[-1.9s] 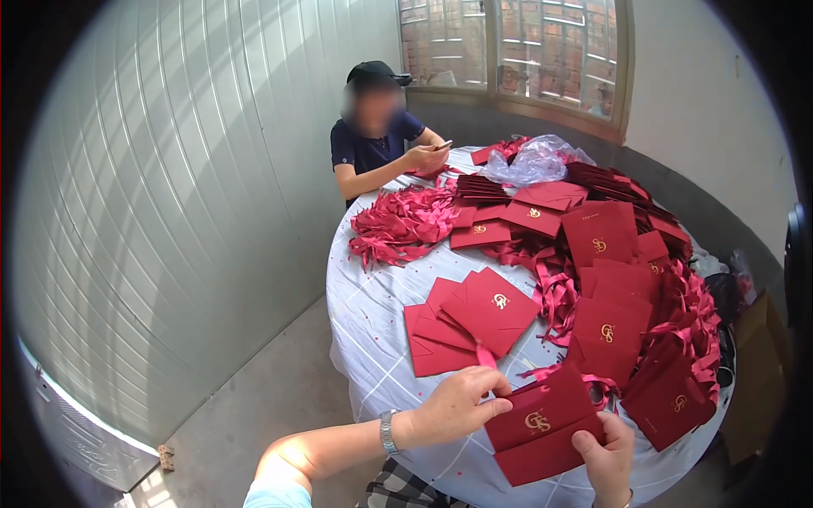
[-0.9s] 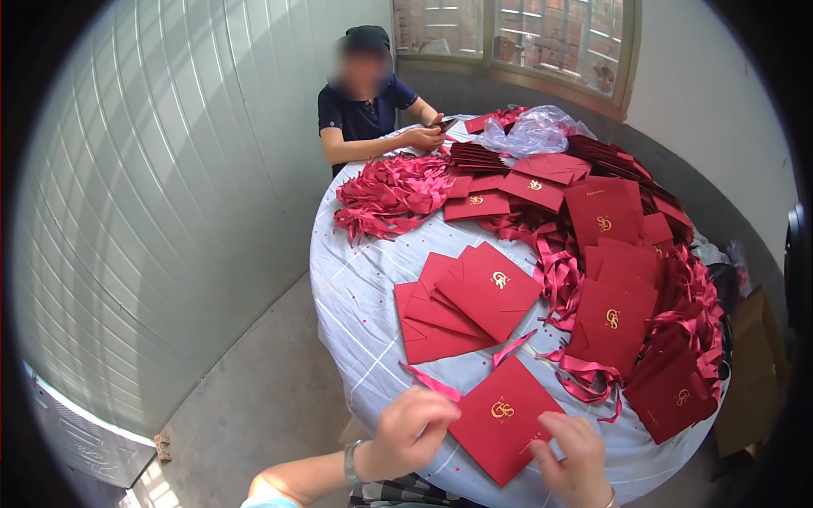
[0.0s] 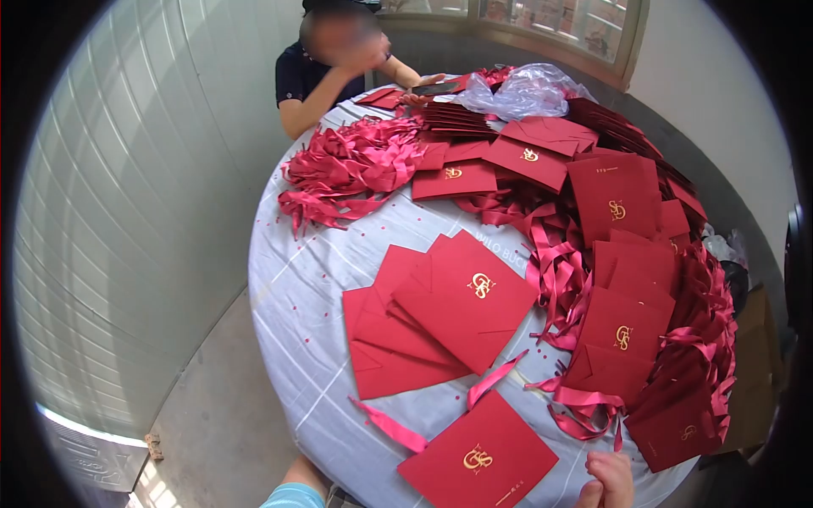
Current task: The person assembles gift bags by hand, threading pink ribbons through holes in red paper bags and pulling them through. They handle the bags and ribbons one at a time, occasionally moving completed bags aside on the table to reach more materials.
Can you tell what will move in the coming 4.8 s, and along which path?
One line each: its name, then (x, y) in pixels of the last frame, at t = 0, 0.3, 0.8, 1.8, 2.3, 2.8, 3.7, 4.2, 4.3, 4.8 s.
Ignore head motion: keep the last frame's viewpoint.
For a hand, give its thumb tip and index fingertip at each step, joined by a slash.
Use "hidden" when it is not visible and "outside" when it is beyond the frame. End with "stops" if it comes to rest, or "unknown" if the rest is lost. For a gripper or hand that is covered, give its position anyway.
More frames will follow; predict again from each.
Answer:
red paper gift bag: (478, 460) (478, 460) (478, 460) (478, 460) (475, 464) (483, 463) (478, 475) stops
pink satin ribbon: hidden hidden hidden (633, 411) (597, 459) (586, 483) (525, 458) stops
left hand: (351, 426)/(352, 414) (350, 413)/(350, 401) (331, 412)/(330, 400) outside/(360, 502) (472, 435)/(465, 409) (489, 423)/(499, 403) (499, 445)/(513, 434) (494, 448)/(506, 441) (494, 446)/(507, 440) (495, 440)/(501, 433)
right hand: (589, 482)/(589, 462) (583, 483)/(586, 461) (581, 474)/(579, 458) (639, 414)/(638, 403) (619, 505)/(617, 499) (581, 446)/(583, 440) (518, 460)/(527, 457) (518, 456)/(529, 456) (517, 454)/(529, 454) (518, 449)/(526, 449)

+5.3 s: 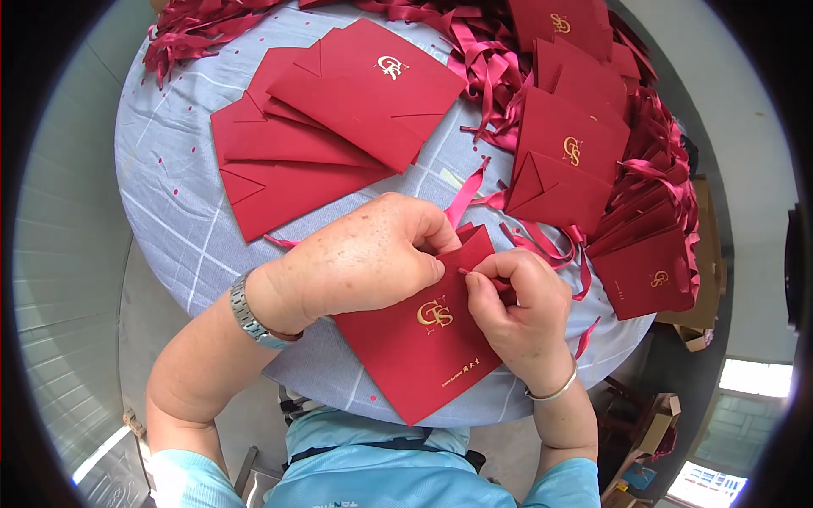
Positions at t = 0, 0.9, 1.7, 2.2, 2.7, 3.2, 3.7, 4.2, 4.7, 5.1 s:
red paper gift bag: (426, 326) (424, 331) (424, 341) (442, 348) (451, 353) (459, 361) (473, 368) (461, 372) (469, 329) (467, 330)
pink satin ribbon: (485, 281) (489, 284) (481, 275) (499, 294) (493, 304) (450, 241) (451, 256) (513, 330) (568, 316) (557, 342)
left hand: (431, 272)/(445, 261) (437, 276)/(445, 270) (441, 264)/(452, 252) (456, 272)/(487, 261) (449, 285)/(460, 280) (370, 168)/(370, 158) (420, 354)/(416, 329) (408, 317)/(393, 305) (404, 286)/(393, 275) (406, 289)/(417, 272)
right hand: (468, 275)/(484, 276) (472, 283)/(483, 282) (461, 279)/(468, 241) (474, 301)/(496, 268) (480, 309)/(491, 283) (511, 317)/(511, 292) (520, 316)/(510, 299) (534, 362)/(521, 351) (615, 396)/(634, 363) (560, 424)/(558, 400)

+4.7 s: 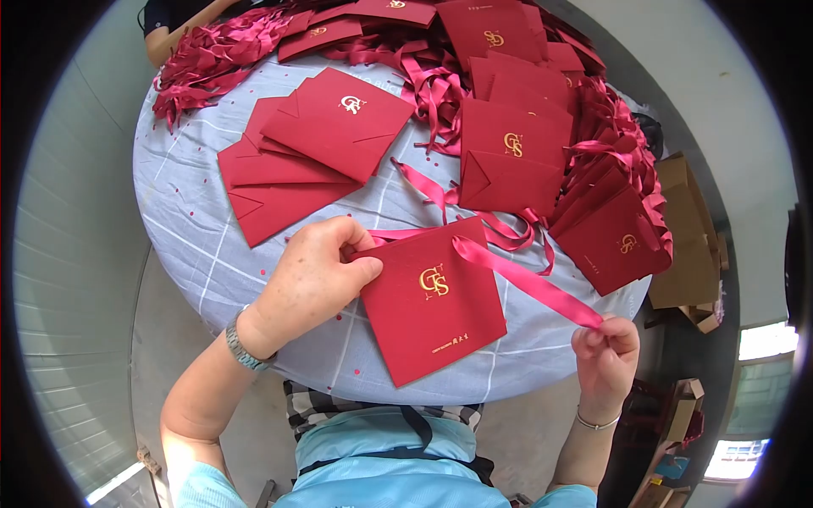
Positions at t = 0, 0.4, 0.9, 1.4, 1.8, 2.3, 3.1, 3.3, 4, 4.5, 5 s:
red paper gift bag: (432, 298) (433, 303) (418, 319) (411, 308) (408, 306) (414, 297) (426, 321) (433, 296) (430, 296) (435, 293) (445, 296)
pink satin ribbon: (527, 282) (473, 264) (442, 268) (456, 247) (461, 233) (400, 236) (458, 245) (437, 291) (441, 302) (364, 252) (423, 261)
left hand: (372, 266)/(364, 260) (376, 271)/(386, 259) (386, 267)/(391, 262) (372, 266)/(377, 263) (372, 264)/(377, 261) (375, 260)/(382, 246) (382, 284)/(392, 276) (363, 277)/(376, 270) (361, 282)/(372, 276) (282, 193)/(287, 184) (398, 265)/(403, 255)
right hand: (593, 350)/(604, 314) (499, 341)/(490, 316) (408, 287)/(417, 282) (402, 272)/(413, 276) (406, 275)/(417, 279) (392, 267)/(404, 238) (399, 316)/(413, 278) (454, 333)/(430, 299) (464, 310)/(456, 287) (443, 333)/(444, 320) (444, 312)/(437, 314)

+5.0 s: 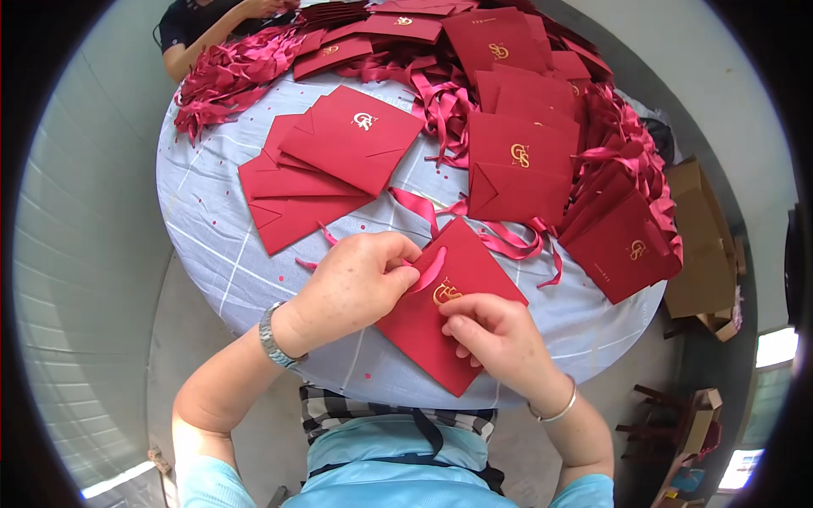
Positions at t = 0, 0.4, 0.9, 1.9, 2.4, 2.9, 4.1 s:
red paper gift bag: (451, 302) (442, 312) (418, 315) (423, 314) (458, 311) (602, 335) (631, 269)
pink satin ribbon: (431, 269) (432, 294) (421, 306) (398, 295) (411, 280) (551, 319) hidden
left hand: (406, 272)/(412, 263) (382, 303)/(402, 288) (368, 329)/(382, 322) (339, 303)/(348, 302) (399, 299)/(388, 293) (501, 324)/(546, 318) (335, 138)/(307, 129)
right hand: (450, 317)/(443, 319) (434, 304)/(427, 311) (427, 323)/(414, 316) (419, 340)/(416, 334) (422, 360)/(419, 350) (595, 343)/(608, 331) (539, 266)/(537, 237)

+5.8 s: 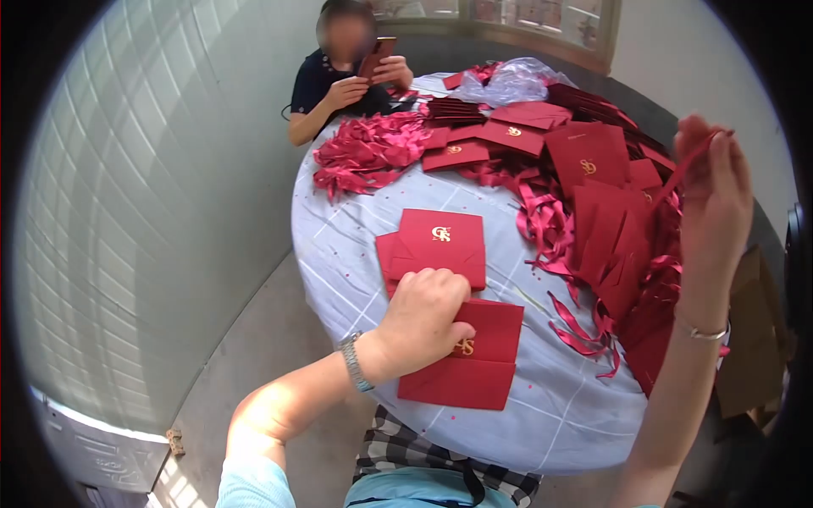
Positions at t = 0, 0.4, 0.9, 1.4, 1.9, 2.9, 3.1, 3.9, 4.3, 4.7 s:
textured red paper gift bag: (462, 354) (464, 340) (487, 284) (476, 256) (435, 218) (446, 289) stops
red paper gift bag: hidden hidden hidden (410, 294) (444, 306) (492, 384) (497, 382) (509, 366) (500, 373) (501, 367)
pink satin ribbon: (680, 171) (692, 273) (545, 390) (490, 362) (476, 358) (517, 366) (522, 371) (536, 355) (537, 358) (539, 361)
left hand: (463, 331)/(459, 302) (467, 313)/(463, 294) (462, 269)/(436, 258) (448, 230)/(437, 227) (415, 179)/(412, 169) (506, 344)/(507, 332) (514, 351)/(516, 342) (520, 358)/(527, 351) (519, 356)/(523, 350) (518, 357)/(520, 351)

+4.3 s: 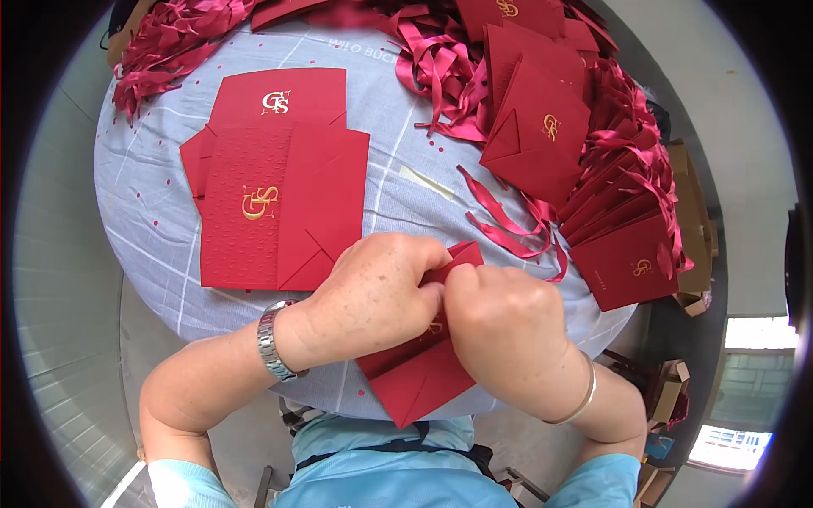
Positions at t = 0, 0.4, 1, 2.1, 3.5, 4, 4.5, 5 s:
red paper gift bag: (419, 343) (420, 337) (423, 335) (422, 322) (419, 348) (421, 360) (446, 366) (467, 361)
pink satin ribbon: (468, 288) (474, 295) (461, 284) (454, 282) (473, 295) (466, 302) (467, 300) (485, 301)
left hand: (437, 287)/(439, 272) (436, 290)/(435, 274) (434, 290)/(442, 280) (422, 291)/(434, 280) (434, 263)/(445, 258) (432, 274)/(439, 269) (370, 288)/(376, 260) (391, 325)/(382, 309)
right hand: (462, 296)/(476, 301) (477, 303)/(484, 294) (468, 291)/(469, 283) (460, 287)/(463, 278) (443, 317)/(462, 256) (446, 322)/(458, 267) (479, 316)/(474, 261) (480, 433)/(468, 427)

